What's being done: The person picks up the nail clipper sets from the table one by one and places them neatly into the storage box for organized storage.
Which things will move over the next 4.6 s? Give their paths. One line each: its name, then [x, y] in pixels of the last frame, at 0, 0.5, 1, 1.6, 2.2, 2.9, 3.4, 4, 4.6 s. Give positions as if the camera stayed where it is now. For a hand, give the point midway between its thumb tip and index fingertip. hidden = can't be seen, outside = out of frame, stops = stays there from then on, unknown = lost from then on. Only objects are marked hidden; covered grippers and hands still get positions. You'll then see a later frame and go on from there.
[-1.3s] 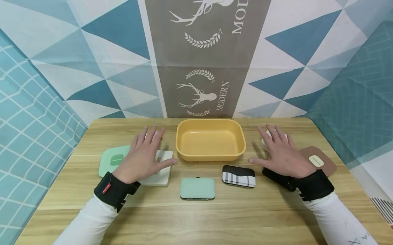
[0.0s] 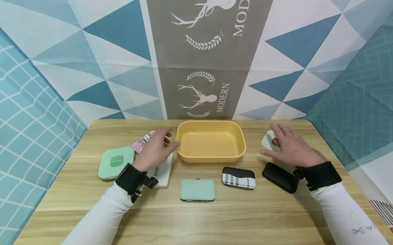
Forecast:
right hand: [265, 138] [269, 141] [271, 149] [270, 147] [268, 142] [268, 142] [269, 142] [270, 139] [269, 134]

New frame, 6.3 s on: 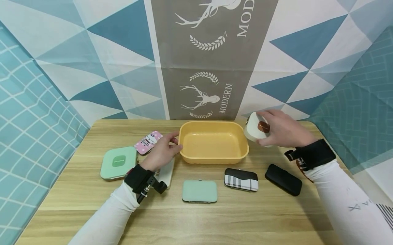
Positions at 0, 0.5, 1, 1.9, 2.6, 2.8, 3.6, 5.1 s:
cream square case with brown label: [262, 129] [254, 128] [244, 128] [233, 133] [229, 138] [229, 139] [227, 142] [227, 143]
right hand: [255, 127] [247, 126] [237, 128] [226, 133] [222, 139] [222, 140] [220, 144] [218, 146]

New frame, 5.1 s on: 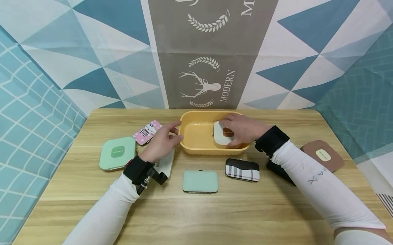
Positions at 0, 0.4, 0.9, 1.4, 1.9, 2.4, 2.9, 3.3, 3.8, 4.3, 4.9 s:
right hand: [219, 136] [223, 134] [236, 125] [255, 121] [264, 123] [278, 124] [289, 129] [296, 133] unknown

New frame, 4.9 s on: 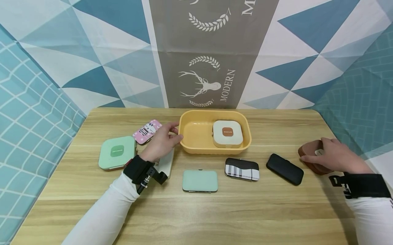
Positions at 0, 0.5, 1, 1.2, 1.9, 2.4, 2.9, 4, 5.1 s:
brown square case with cream label: [319, 156] [319, 156] [319, 156] [318, 156] [317, 157] [317, 156] [318, 153] [315, 146] [309, 139]
right hand: [313, 149] [314, 154] [315, 155] [315, 154] [315, 154] [315, 153] [316, 150] [312, 143] [303, 135]

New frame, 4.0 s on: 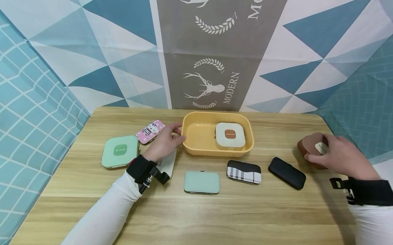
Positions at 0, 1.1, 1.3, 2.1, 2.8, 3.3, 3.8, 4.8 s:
brown square case with cream label: [319, 150] [312, 142] [310, 140] [299, 133] [290, 128] [282, 125] [273, 121] [258, 118]
right hand: [314, 147] [306, 139] [303, 139] [292, 131] [282, 129] [276, 125] [267, 122] [251, 117]

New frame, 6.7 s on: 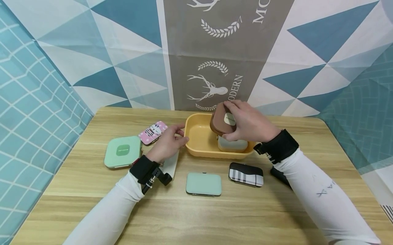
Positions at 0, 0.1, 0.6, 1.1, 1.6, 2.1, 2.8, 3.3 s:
brown square case with cream label: [229, 120] [228, 120] [222, 122] [217, 123] [213, 124] [209, 126] [205, 128] [203, 130]
right hand: [221, 119] [221, 119] [214, 121] [209, 122] [204, 123] [200, 125] [196, 128] [194, 132]

